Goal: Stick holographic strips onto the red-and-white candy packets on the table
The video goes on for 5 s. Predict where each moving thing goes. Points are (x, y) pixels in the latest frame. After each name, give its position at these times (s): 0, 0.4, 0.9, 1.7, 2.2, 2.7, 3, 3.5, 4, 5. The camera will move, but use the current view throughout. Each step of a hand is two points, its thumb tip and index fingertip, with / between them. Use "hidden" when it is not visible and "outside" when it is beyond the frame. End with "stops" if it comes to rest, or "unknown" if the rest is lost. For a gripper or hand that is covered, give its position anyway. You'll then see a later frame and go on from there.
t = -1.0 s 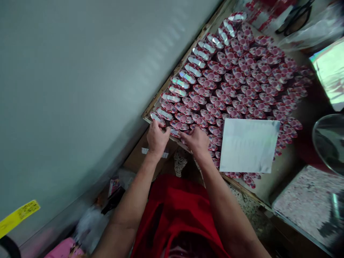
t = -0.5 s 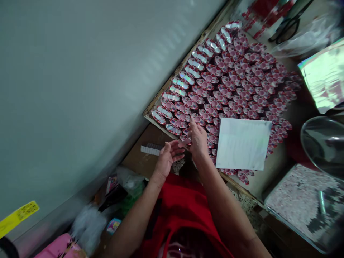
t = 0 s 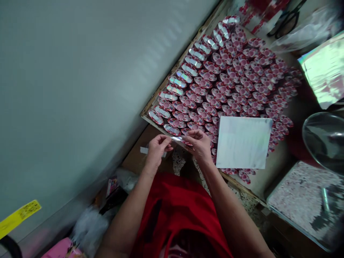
holographic strip: (177, 139) (178, 124) stops
holographic strip: hidden hidden hidden hidden hidden (268, 150) (244, 139) (192, 124) (181, 116) (180, 117)
holographic strip: hidden hidden hidden hidden hidden hidden hidden (194, 143) (192, 138) (187, 128)
left hand: (172, 137)/(170, 139) (171, 121)/(169, 123) (170, 120)/(168, 122) (228, 122)/(230, 117) (234, 118)/(236, 119) (241, 119)/(239, 118) (231, 128)/(228, 138) (188, 120)/(186, 123) (177, 112)/(174, 114) (179, 120)/(182, 126)
right hand: (183, 134)/(190, 133) (183, 123)/(188, 125) (183, 123)/(187, 124) (240, 127)/(238, 127) (240, 123)/(238, 114) (276, 153)/(272, 153) (257, 144)/(250, 149) (199, 124)/(197, 129) (188, 116)/(187, 119) (188, 107)/(195, 112)

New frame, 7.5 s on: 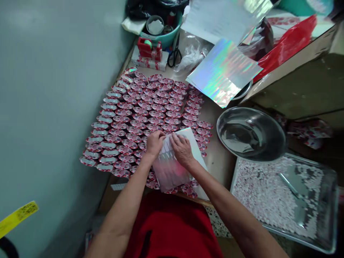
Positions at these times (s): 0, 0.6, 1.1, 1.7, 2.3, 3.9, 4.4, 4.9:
holographic strip: hidden (155, 148) (126, 150) (113, 139) (113, 140) hidden (111, 139) (111, 139)
holographic strip: hidden hidden (132, 165) (118, 154) hidden (118, 134) stops
left hand: (164, 137)/(165, 137) (144, 137)/(157, 144) (121, 148)/(122, 149) (109, 137)/(108, 138) (105, 135)/(99, 135) (114, 131)/(106, 130) (144, 132)/(141, 130) (165, 137)/(166, 133)
right hand: (173, 145)/(169, 137) (162, 151)/(165, 154) (129, 148)/(134, 152) (118, 140)/(121, 142) (121, 138)/(128, 136) (124, 132)/(128, 128) (148, 145)/(148, 143) (176, 135)/(174, 127)

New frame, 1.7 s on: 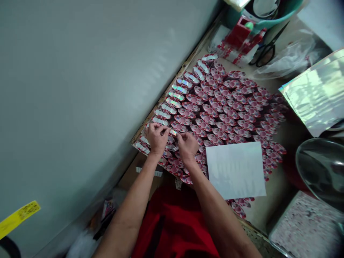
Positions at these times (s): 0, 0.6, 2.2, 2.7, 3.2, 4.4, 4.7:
holographic strip: (175, 149) hidden (178, 127) (181, 127) stops
holographic strip: hidden hidden hidden hidden hidden (228, 155) (205, 151)
left hand: (169, 128)/(167, 129) (166, 125)/(161, 123) (174, 122)/(166, 119) (213, 136)/(211, 133) (230, 146)/(232, 142) (212, 145)/(212, 150) (201, 147)/(196, 147)
right hand: (178, 134)/(179, 137) (182, 133)/(188, 133) (185, 127)/(191, 123) (218, 152)/(216, 149) (245, 148)/(244, 138) (238, 160)/(232, 161) (212, 152)/(209, 154)

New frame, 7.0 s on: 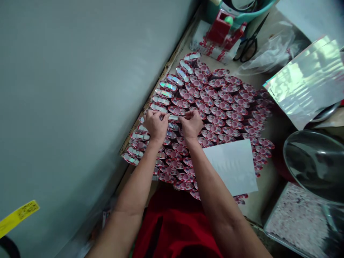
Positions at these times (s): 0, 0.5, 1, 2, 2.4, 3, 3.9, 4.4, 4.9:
holographic sticker sheet: (230, 169) (230, 169) (229, 171) (227, 176) (229, 181) (229, 177) (234, 179) (236, 179) (240, 180)
left hand: (168, 115)/(166, 116) (167, 115)/(156, 111) (229, 143)/(229, 139) (240, 146)/(238, 147) (235, 146)/(235, 148) stops
right hand: (181, 117)/(186, 115) (181, 114)/(189, 110) (241, 145)/(238, 140) (250, 159)/(244, 153) (250, 164)/(241, 158) (247, 160)/(244, 158) (246, 159)/(245, 159) (246, 157)/(245, 158) (244, 158)/(239, 157)

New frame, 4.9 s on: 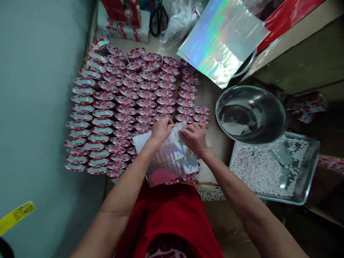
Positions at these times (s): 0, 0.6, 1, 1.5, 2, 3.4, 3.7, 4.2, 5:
holographic sticker sheet: (167, 154) (169, 154) (163, 160) (163, 160) (165, 159) (173, 154) (173, 154) (173, 154) (168, 154)
holographic strip: hidden (189, 132) (177, 134) (162, 139) (140, 142) (99, 105) (101, 106) (98, 105) (103, 105)
left hand: (173, 125)/(173, 126) (175, 126)/(174, 125) (175, 136)/(174, 137) (160, 141)/(159, 143) (133, 147)/(133, 150) (97, 104)/(97, 106) (95, 105)/(97, 108) unknown
right hand: (181, 132)/(179, 132) (189, 132)/(190, 134) (184, 130)/(186, 133) (173, 135)/(177, 137) (157, 132)/(152, 134) (110, 103)/(114, 107) (109, 104)/(114, 107) (105, 103)/(117, 103) (189, 133)/(186, 131)

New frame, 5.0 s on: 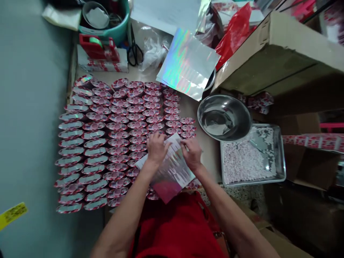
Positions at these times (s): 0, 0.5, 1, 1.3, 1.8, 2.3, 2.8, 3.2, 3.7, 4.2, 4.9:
holographic strip: hidden hidden hidden hidden (180, 143) (155, 147) (125, 145) (93, 128) stops
left hand: (169, 142)/(167, 139) (171, 138)/(169, 138) (170, 138)/(169, 138) (171, 138)/(169, 138) (171, 138)/(170, 138) (144, 141)/(157, 147) (120, 145)/(124, 147) (84, 127)/(83, 129) (86, 127)/(86, 128) (87, 126)/(68, 130) (150, 169)/(140, 167)
right hand: (181, 143)/(178, 142) (178, 141)/(174, 138) (181, 141)/(177, 134) (181, 143)/(176, 138) (183, 143)/(183, 144) (161, 143)/(167, 144) (130, 142)/(136, 143) (100, 124)/(104, 126) (102, 124)/(106, 125) (101, 122)/(110, 116) (183, 152)/(187, 151)

